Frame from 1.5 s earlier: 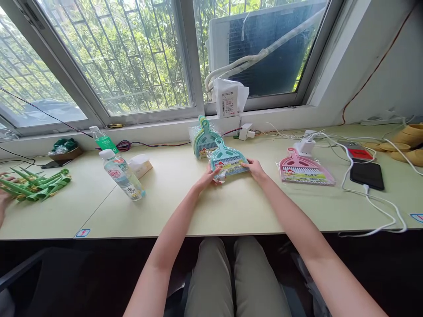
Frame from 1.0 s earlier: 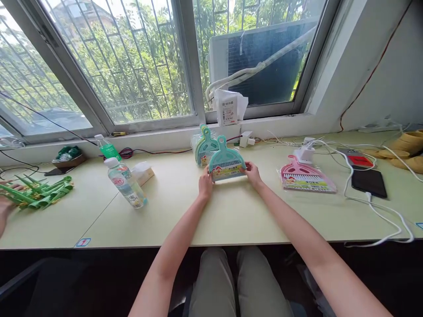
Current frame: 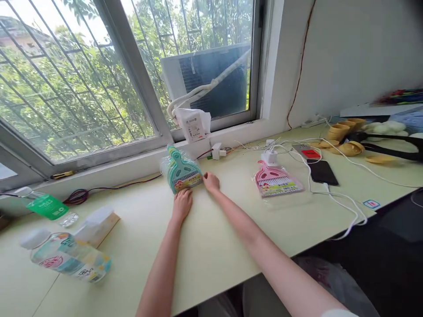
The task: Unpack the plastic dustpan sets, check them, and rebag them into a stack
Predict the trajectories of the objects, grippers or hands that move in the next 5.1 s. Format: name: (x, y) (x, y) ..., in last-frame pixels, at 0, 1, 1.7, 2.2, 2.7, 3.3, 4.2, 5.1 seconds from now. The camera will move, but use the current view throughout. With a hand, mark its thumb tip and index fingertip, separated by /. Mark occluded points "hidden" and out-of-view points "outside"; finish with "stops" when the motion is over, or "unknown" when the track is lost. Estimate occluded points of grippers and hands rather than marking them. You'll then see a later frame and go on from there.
pink dustpan: (276, 181) (245, 189) (201, 194) (196, 191) (198, 197) (207, 191) (204, 204) (199, 202)
pink hand brush: (274, 178) (242, 186) (199, 190) (194, 189) (196, 195) (205, 189) (202, 201) hidden
colorful paper label: (279, 188) (248, 195) (205, 201) (203, 198) (205, 202) (212, 196) (239, 172) (244, 175)
clear plastic bag: (277, 182) (246, 189) (202, 195) (197, 194) (197, 201) (141, 201) stops
left hand: (191, 196)/(193, 192) (200, 205)/(203, 203) (194, 199)/(194, 193) (188, 199)/(190, 192) unknown
right hand: (201, 177)/(203, 177) (240, 208)/(234, 203) (195, 229)/(188, 224) (207, 197)/(210, 192) (206, 201)/(209, 196) (213, 197)/(216, 192) (234, 173)/(235, 167) unknown

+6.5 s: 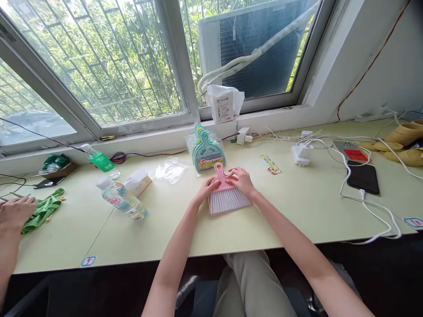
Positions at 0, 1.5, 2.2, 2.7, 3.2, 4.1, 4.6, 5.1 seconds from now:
pink dustpan: (227, 195) (224, 180) (221, 177) (225, 176) (222, 173) (227, 174) (225, 176) (241, 161)
pink hand brush: (226, 190) (222, 178) (220, 174) (223, 173) (221, 171) (224, 171) (223, 173) (238, 158)
colorful paper label: (270, 164) (262, 167) (250, 178) (230, 182) (229, 177) (233, 178) (231, 179) (245, 167)
clear plastic bag: (170, 171) (170, 171) (170, 171) (170, 171) (170, 171) (170, 171) (172, 179) (200, 166)
left hand: (221, 181)/(222, 179) (219, 180)/(217, 174) (217, 179)/(212, 172) (224, 182)/(216, 175) (221, 183)/(213, 171) unknown
right hand: (226, 180)/(228, 178) (262, 170)/(264, 172) (250, 173)/(252, 171) (229, 178)/(235, 177) (233, 174)/(235, 170) (234, 178)/(236, 173) (232, 179)/(234, 174) (247, 169)/(248, 165)

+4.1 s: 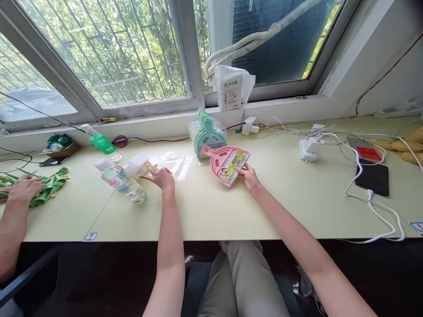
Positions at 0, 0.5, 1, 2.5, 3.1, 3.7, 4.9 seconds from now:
pink dustpan: (228, 164) (227, 166) (244, 152) (221, 168) (228, 159) (233, 156) (218, 161)
pink hand brush: (225, 161) (224, 163) (241, 149) (219, 165) (225, 155) (230, 152) (217, 159)
colorful paper label: (234, 168) (232, 170) (249, 157) (228, 170) (234, 163) (236, 163) (221, 168)
clear plastic bag: (174, 165) (170, 166) (198, 154) (192, 157) (217, 152) (227, 156) (216, 164)
right hand: (235, 168)/(238, 164) (233, 170)/(236, 165) (250, 161)/(251, 156) (231, 170)/(231, 164) (235, 166)/(237, 161) (238, 166)/(241, 162) (239, 164)/(235, 162)

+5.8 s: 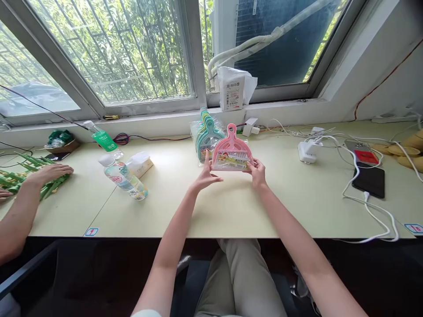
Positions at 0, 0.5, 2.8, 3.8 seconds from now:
pink dustpan: (231, 153) (219, 148) (210, 155) (218, 166)
pink hand brush: (231, 151) hidden (208, 154) (216, 164)
colorful paper label: (231, 161) (216, 156) (221, 205) (221, 205)
clear plastic bag: (231, 157) (217, 152) (213, 144) (197, 140)
left hand: (221, 173)/(210, 150) (201, 161)/(201, 157) (200, 156)/(197, 150) (172, 158)/(178, 154)
right hand: (245, 161)/(247, 159) (232, 157)/(235, 157) (230, 162)/(228, 172) (231, 166)/(229, 160)

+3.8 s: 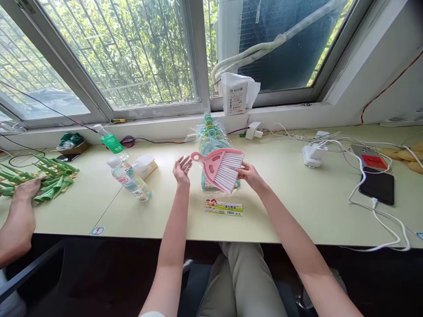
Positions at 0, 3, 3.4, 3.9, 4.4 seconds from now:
pink dustpan: (221, 169) hidden (228, 184) (231, 188) (227, 168)
pink hand brush: (220, 166) (267, 166) (228, 179) (230, 184) (226, 165)
clear plastic bag: (202, 144) (171, 165) stops
right hand: (235, 169)/(233, 163) (266, 155)/(267, 154) (232, 168)/(232, 167) (230, 172)/(228, 171) (244, 159)/(239, 163)

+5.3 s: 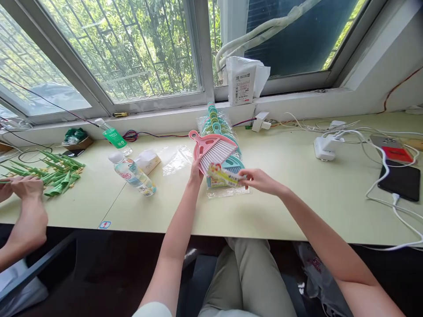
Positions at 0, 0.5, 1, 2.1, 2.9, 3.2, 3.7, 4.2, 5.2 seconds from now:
pink dustpan: (214, 151) (218, 151) (217, 154) (217, 154) (230, 155) (235, 155) (233, 159) (231, 161) (226, 163)
pink hand brush: (213, 150) (216, 150) (215, 151) (215, 151) (227, 152) (232, 152) (230, 156) (228, 157) (223, 160)
colorful paper label: (224, 175) (222, 170) (215, 166) (217, 167) (229, 166) (237, 166) (237, 170) stops
clear plastic bag: (177, 159) (177, 159) (177, 159) (177, 159) (177, 159) (175, 160) (182, 162) (186, 163) (207, 133)
left hand: (203, 154)/(205, 150) (216, 161)/(213, 148) (210, 155)/(215, 148) (216, 163)/(212, 148) (215, 156)/(217, 152) (191, 161)/(192, 159) (185, 167)/(187, 168) (183, 163)/(183, 162) (205, 154)/(207, 154)
right hand: (238, 183)/(238, 184) (235, 166)/(230, 161) (231, 160)/(226, 157) (234, 152)/(230, 149) (236, 160)/(237, 157) (241, 160)/(244, 158) (240, 162)/(243, 160) (237, 163)/(240, 161) (237, 163)/(236, 160)

